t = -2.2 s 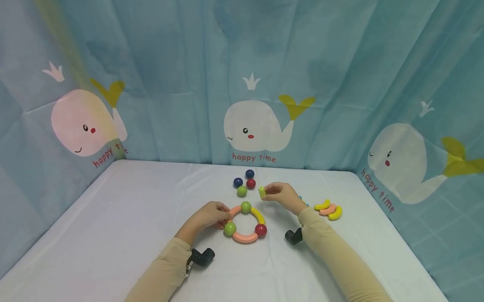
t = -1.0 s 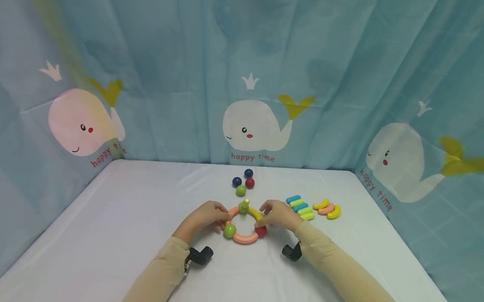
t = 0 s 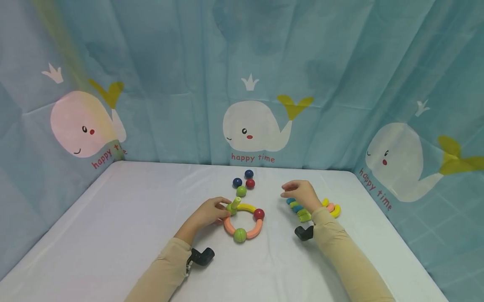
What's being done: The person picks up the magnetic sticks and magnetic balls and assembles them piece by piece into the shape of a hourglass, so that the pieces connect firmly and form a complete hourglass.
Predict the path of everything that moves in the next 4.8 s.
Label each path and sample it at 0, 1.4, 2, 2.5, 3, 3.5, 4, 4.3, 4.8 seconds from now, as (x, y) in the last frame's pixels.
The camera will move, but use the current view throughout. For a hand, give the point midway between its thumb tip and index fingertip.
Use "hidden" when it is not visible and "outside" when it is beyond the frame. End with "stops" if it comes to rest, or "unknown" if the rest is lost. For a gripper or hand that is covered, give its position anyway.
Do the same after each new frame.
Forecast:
blue magnetic stick: (292, 200) (288, 198) (270, 197) (261, 205) (260, 208) (258, 201) stops
right hand: (277, 193) (285, 197) (265, 198) (255, 207) (257, 216) (265, 203) (290, 196) (292, 201) (290, 202)

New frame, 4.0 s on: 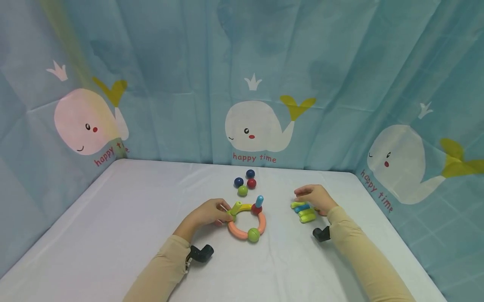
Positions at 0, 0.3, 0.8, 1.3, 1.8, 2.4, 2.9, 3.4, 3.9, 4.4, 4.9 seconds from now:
lime green magnetic stick: (298, 205) (297, 204) (294, 204) (292, 203) (289, 196) (273, 211) (256, 221) (255, 221) (254, 218) stops
left hand: (227, 218) (227, 218) (227, 218) (227, 216) (227, 216) (227, 216) (227, 216) (231, 210) (234, 209) (237, 209) (241, 210)
right hand: (291, 196) (293, 201) (291, 202) (288, 204) (285, 198) (269, 212) (253, 221) (255, 208) (252, 207) (250, 208) (248, 211)

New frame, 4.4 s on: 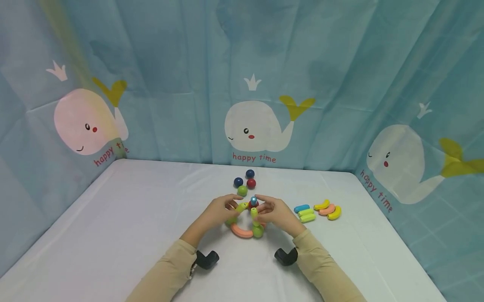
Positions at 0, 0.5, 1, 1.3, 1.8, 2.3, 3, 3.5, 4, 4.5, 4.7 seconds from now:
left hand: (236, 208) (240, 210) (241, 211) (242, 211) (232, 215) (240, 208) (242, 209) (233, 210) (233, 189) (240, 191) (239, 194)
right hand: (250, 207) (248, 211) (248, 211) (248, 211) (258, 219) (249, 209) (246, 210) (253, 211) (257, 220) stops

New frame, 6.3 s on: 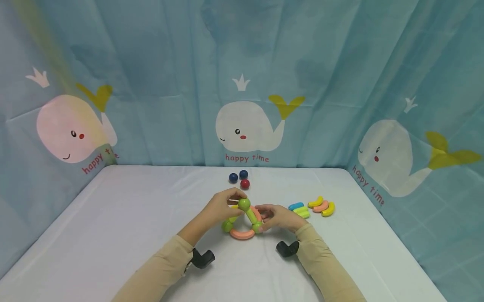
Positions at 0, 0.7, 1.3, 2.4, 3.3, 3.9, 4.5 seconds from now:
blue magnetic stick: (296, 206) (296, 206) hidden (293, 207) (268, 192) (253, 188) (249, 190)
left hand: (240, 207) (223, 220) stops
right hand: (251, 221) (251, 220) (267, 203) (289, 204) (263, 191) (248, 186) (244, 188)

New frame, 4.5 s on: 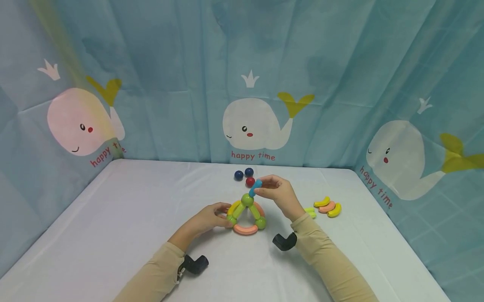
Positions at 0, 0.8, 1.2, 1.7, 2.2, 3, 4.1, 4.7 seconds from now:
lime green magnetic stick: (239, 211) (239, 211) (239, 211) (239, 211) (242, 214) (241, 214) (251, 220) (252, 222)
blue magnetic stick: (256, 188) (255, 188) (255, 188) (256, 188) (257, 189) (257, 190) (248, 190) (246, 192)
lime green magnetic stick: (306, 211) (306, 211) (306, 211) (304, 211) (303, 210) (280, 203) (262, 193) (258, 196)
left hand: (227, 217) (227, 217) (227, 217) (227, 217) (227, 216) (242, 203) (227, 218) (224, 224)
right hand: (251, 186) (295, 199) (299, 204) (298, 210) (296, 210) (274, 198) (260, 190) (256, 195)

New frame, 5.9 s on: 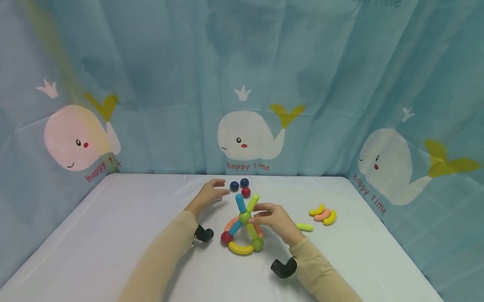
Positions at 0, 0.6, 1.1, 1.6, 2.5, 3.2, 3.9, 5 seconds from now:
dark blue magnetic ball: (244, 182) (244, 182) (244, 182) (244, 182) (244, 182) (244, 182) (245, 184) (263, 180)
left hand: (221, 187) (228, 184) (229, 190) (221, 181) (235, 198) (242, 209) (242, 212) (237, 208)
right hand: (246, 215) (242, 211) (243, 210) (244, 209) (250, 203) (258, 181) (242, 179) (258, 177)

